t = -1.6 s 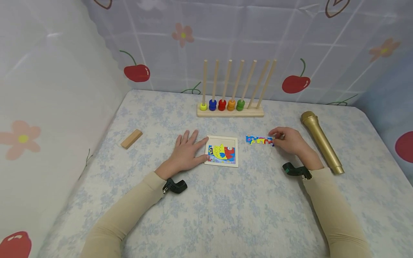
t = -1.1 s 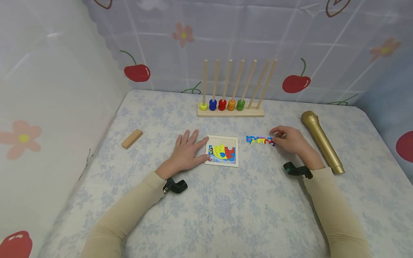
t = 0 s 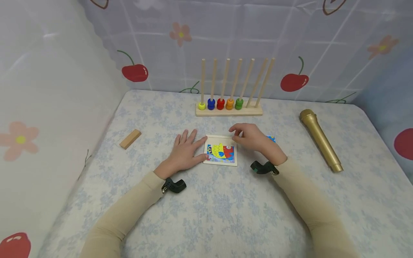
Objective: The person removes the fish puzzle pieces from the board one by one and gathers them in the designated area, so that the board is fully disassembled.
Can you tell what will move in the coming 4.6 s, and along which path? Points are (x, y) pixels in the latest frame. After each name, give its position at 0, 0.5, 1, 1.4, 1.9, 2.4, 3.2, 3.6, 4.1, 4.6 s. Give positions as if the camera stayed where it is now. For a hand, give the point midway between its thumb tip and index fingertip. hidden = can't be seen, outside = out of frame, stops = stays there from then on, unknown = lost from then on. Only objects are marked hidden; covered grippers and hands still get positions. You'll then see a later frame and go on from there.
fish eye puzzle piece: (211, 148) (211, 148) (211, 148) (211, 148) (211, 148) (211, 148) (212, 147) (213, 147) (215, 145) (229, 143)
right hand: (233, 136) (213, 142) (212, 148) (212, 148) (212, 148) (212, 148) (215, 146) (216, 146) (218, 143) (230, 140)

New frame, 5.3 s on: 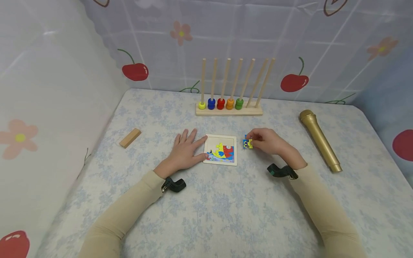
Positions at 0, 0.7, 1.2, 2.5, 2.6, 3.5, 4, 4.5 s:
right hand: (251, 142) (253, 144) (255, 146) (255, 147) (255, 147) (229, 144) (221, 147) (220, 149)

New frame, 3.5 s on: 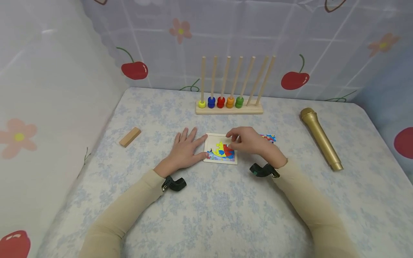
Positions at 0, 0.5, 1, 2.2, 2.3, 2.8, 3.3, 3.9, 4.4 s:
right hand: (229, 143) (221, 146) (220, 147) (221, 149) (221, 149) (220, 148) (220, 147) stops

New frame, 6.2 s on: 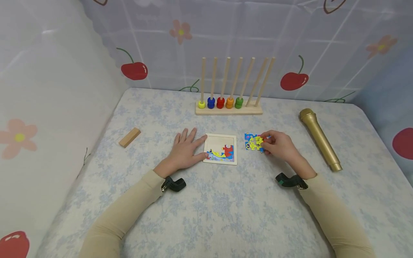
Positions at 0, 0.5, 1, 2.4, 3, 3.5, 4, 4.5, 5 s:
right hand: (263, 142) (264, 143) (264, 145) (262, 149) (264, 147) (253, 144) (231, 146) (228, 149) (228, 150)

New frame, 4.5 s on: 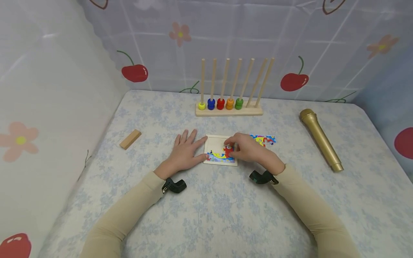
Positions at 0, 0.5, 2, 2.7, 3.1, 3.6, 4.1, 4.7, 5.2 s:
red fish tail puzzle piece: (228, 150) (228, 150) (229, 150) (229, 149) (230, 147) (246, 142) (272, 142) (272, 145) (272, 147)
right hand: (228, 150) (229, 151) (228, 152) (229, 150) (230, 149) (246, 141) (274, 140) (275, 144) (274, 146)

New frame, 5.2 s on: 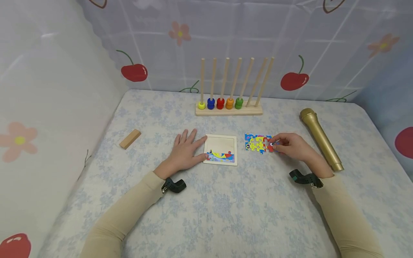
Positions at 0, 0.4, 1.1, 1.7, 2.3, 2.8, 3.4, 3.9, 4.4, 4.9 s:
right hand: (273, 146) (273, 146) (274, 146) (276, 147) (275, 147) (275, 146) (275, 146) (261, 146) (222, 150) (211, 155)

